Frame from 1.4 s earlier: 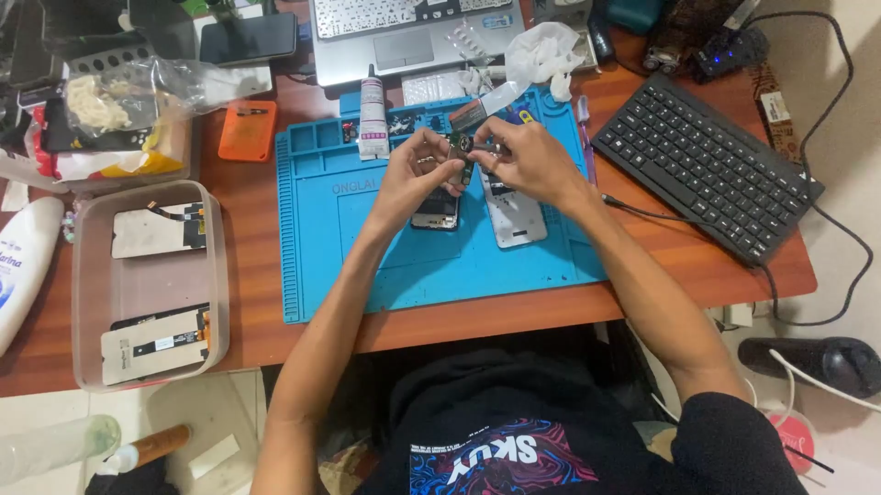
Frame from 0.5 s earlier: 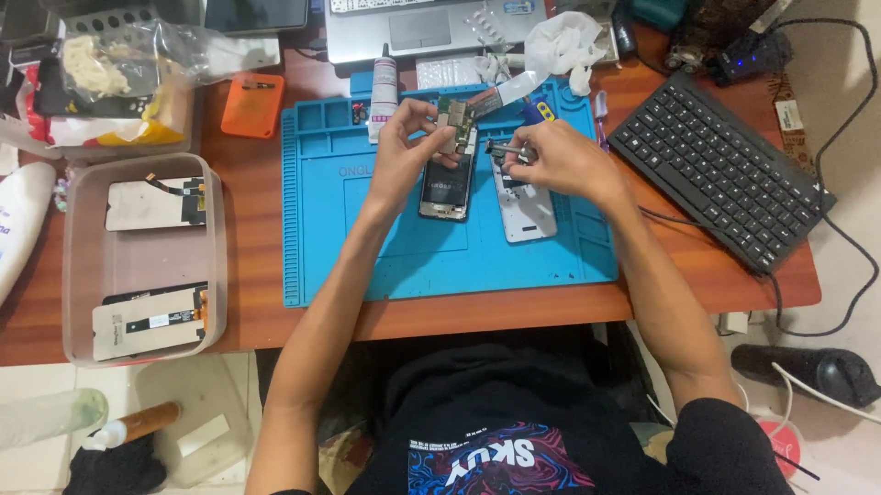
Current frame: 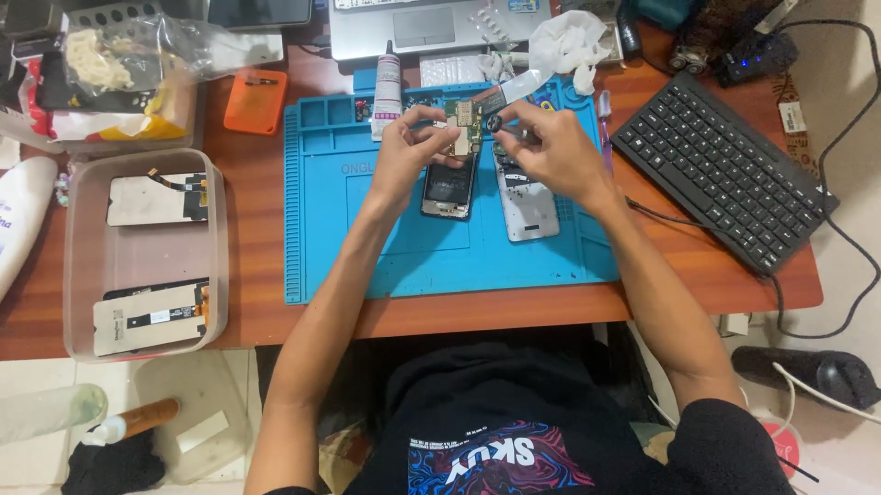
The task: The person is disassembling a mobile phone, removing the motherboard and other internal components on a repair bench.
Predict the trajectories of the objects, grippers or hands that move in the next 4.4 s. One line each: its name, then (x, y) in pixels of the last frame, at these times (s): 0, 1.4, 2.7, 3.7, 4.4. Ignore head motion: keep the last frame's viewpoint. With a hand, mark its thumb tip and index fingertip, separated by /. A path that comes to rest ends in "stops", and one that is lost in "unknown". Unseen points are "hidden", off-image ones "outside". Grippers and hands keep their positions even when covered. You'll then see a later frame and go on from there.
green phone motherboard: (465, 127) (474, 122) (476, 146) stops
silver precision screwdriver: (507, 129) (520, 114) (508, 132) (517, 120) (506, 128)
left hand: (457, 132)/(451, 119) (449, 124)/(445, 88) (480, 146)/(479, 126) stops
right hand: (504, 138)/(498, 127) (485, 143)/(492, 145) (495, 131)/(489, 122) (492, 131)/(496, 124) (492, 138)/(493, 128)

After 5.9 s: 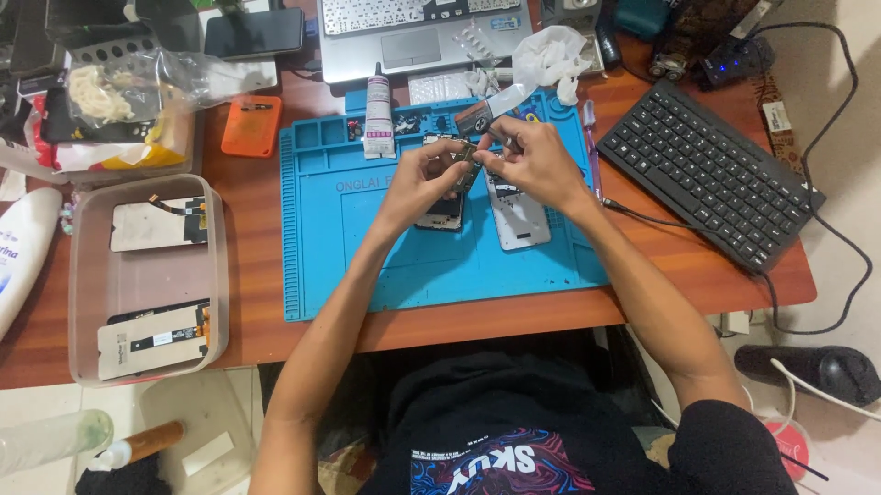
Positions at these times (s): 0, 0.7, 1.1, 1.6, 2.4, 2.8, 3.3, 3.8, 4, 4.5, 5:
green phone motherboard: (464, 162) (461, 163) (457, 157) (461, 152) (468, 133) (469, 129) (461, 137) (459, 146) (460, 149) (465, 152) (468, 160)
silver precision screwdriver: (498, 135) (511, 130) (506, 146) (513, 129) (506, 129) (500, 135) (493, 148) (493, 148) (492, 149) (551, 94) (549, 104)
blue and yellow rotary tool: (530, 117) (530, 117) (530, 117) (530, 117) (530, 117) (530, 117) (530, 117) (530, 117) (530, 117) (530, 117) (551, 132)
left hand: (467, 170)/(472, 145) (465, 160)/(466, 140) (458, 154)/(458, 136) (457, 154)/(457, 134) (457, 152)/(458, 129) (448, 142)/(463, 131) (448, 140)/(465, 139) (463, 152)/(466, 153) (460, 151)/(469, 151) (454, 147)/(456, 142) (454, 146)/(456, 144)
right hand: (481, 157)/(480, 149) (488, 158)/(488, 147) (499, 177)/(510, 173) (505, 146)/(505, 147) (484, 142)/(483, 145) (489, 136)/(488, 132) (484, 147)/(479, 138) (486, 146)/(480, 135) (485, 150)/(481, 140) (537, 102)/(566, 133) (530, 141)/(558, 133)

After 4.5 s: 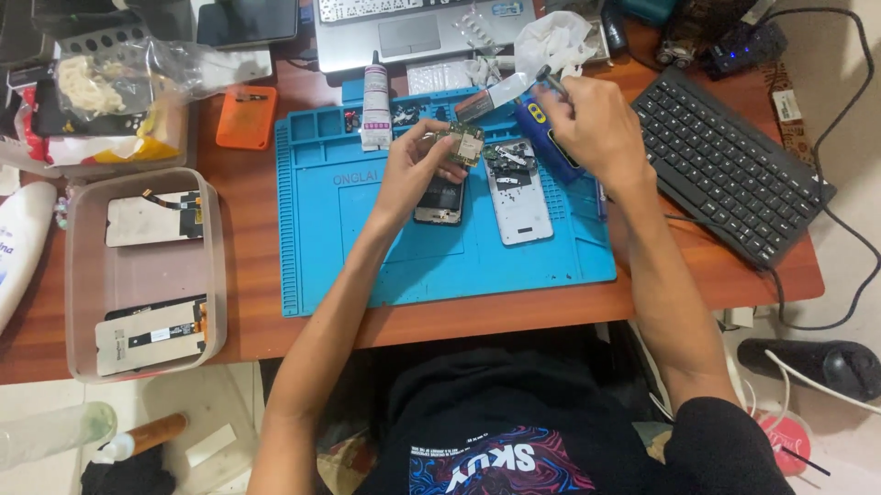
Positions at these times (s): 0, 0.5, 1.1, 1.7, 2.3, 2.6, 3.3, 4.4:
green phone motherboard: (464, 144) (469, 151) (466, 144) (502, 172) (525, 222) stops
phone frame with black screen: (442, 190) (442, 190) (442, 190) (442, 190) (442, 190) (442, 190) (453, 172) (402, 146)
black phone battery: (442, 194) (442, 194) (442, 194) (442, 194) (442, 194) (442, 194) (448, 172) (411, 151)
silver precision screwdriver: (553, 83) (551, 94) (564, 83) (528, 148) (544, 184) (542, 183) (551, 127) hidden
blue and yellow rotary tool: (551, 142) (553, 123) (570, 110) (572, 118) stops
left hand: (453, 139)/(455, 134) (453, 138)/(455, 136) (455, 142)/(455, 130) (487, 171)/(491, 160) (466, 146)/(472, 147) (431, 129)/(435, 134) (471, 175)/(417, 122) (378, 109)/(430, 112)
right hand: (539, 92)/(569, 124) (531, 131)/(560, 124) (540, 84)/(579, 109) (513, 168)/(512, 165) (533, 209)/(519, 197) (528, 209)/(528, 206) (547, 133)/(545, 118) (478, 161)/(487, 158)

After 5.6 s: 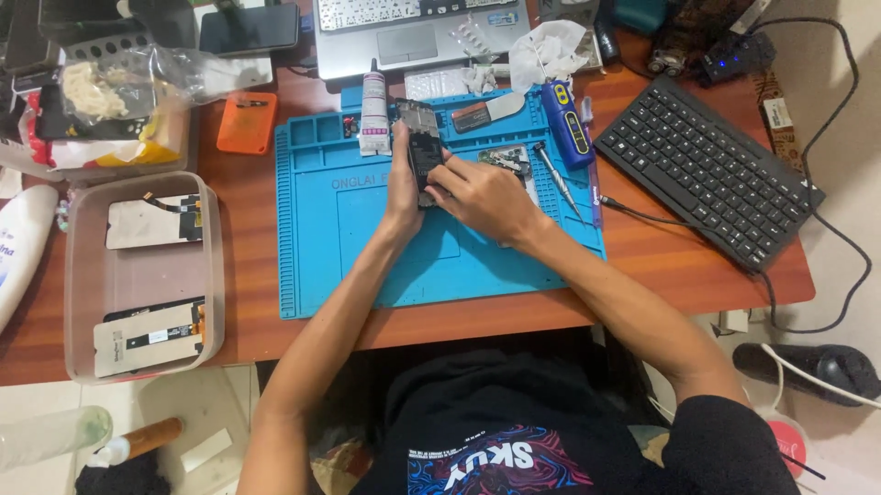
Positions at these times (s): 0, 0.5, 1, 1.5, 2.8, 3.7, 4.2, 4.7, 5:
black phone battery: (427, 158) (425, 156) (426, 154) (423, 153) (456, 153) (543, 175) (533, 181) (537, 169) (542, 173)
left hand: (398, 125)/(446, 141) (414, 127)/(454, 151) (411, 135)/(394, 121) (399, 116)/(386, 112) (467, 151)/(403, 107) (424, 129)/(402, 103) (426, 130)/(407, 106) (428, 130)/(420, 113) (430, 129)/(420, 112)
right hand: (431, 189)/(435, 181) (428, 190)/(431, 188) (426, 184)/(424, 183) (440, 171)/(431, 180) (466, 145)/(468, 115) (551, 153)/(527, 148) (507, 162)/(499, 159) (522, 137)/(521, 139) (530, 148)/(530, 148)

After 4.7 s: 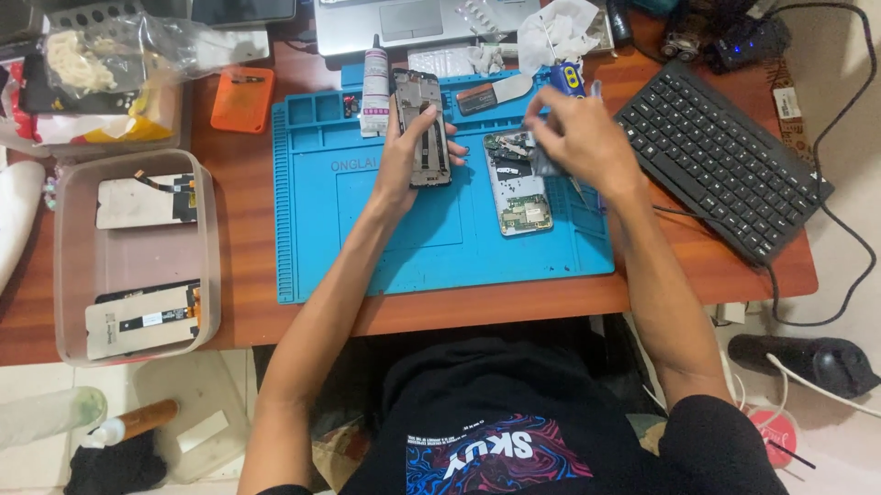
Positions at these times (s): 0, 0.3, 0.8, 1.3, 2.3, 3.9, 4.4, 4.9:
phone frame with black screen: (420, 128) (422, 129) (421, 128) (421, 128) (431, 136) (439, 147) (441, 139) (456, 113)
black phone battery: (546, 155) (552, 160) (544, 153) (524, 176) (513, 187) stops
right hand: (530, 121)/(530, 123) (538, 133)/(538, 133) (531, 118)/(525, 114) (528, 143)/(521, 150) (486, 137)/(484, 135) (457, 157)/(456, 150) (460, 148)/(461, 143) (468, 126)/(466, 110)

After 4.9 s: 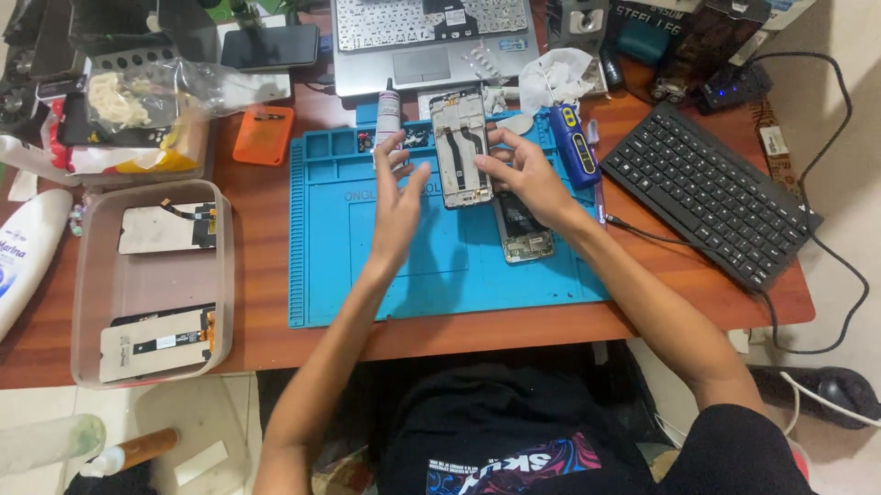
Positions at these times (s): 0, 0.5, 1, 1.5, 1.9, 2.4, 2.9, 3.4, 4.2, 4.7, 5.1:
phone frame with black screen: (461, 148) (427, 162) (419, 173) (416, 177) (423, 177) (419, 181) (418, 184) (419, 183) (419, 186) stops
flat metal pry blade: (512, 125) (512, 125) (490, 132) (492, 132) (494, 132) (489, 120) (479, 130) (490, 153) (479, 147) (479, 148) (474, 156)
left hand: (428, 164)/(408, 137) (436, 133)/(435, 130) (386, 121)/(420, 102) (368, 120)/(429, 117) (375, 115)/(434, 117) (371, 124)/(427, 122) (367, 138)/(420, 123) (367, 138)/(423, 124) (371, 143)/(429, 131) (371, 145)/(426, 134) (367, 149)/(424, 138)
right hand: (473, 160)/(471, 146) (472, 161)/(459, 149) (509, 137)/(500, 118) (511, 135)/(508, 113) (512, 135)/(510, 114) (504, 130)/(509, 122) (458, 144)/(459, 137) (451, 151)/(454, 146) (438, 149)/(444, 142) (440, 146)/(446, 141) (441, 151)/(445, 148)

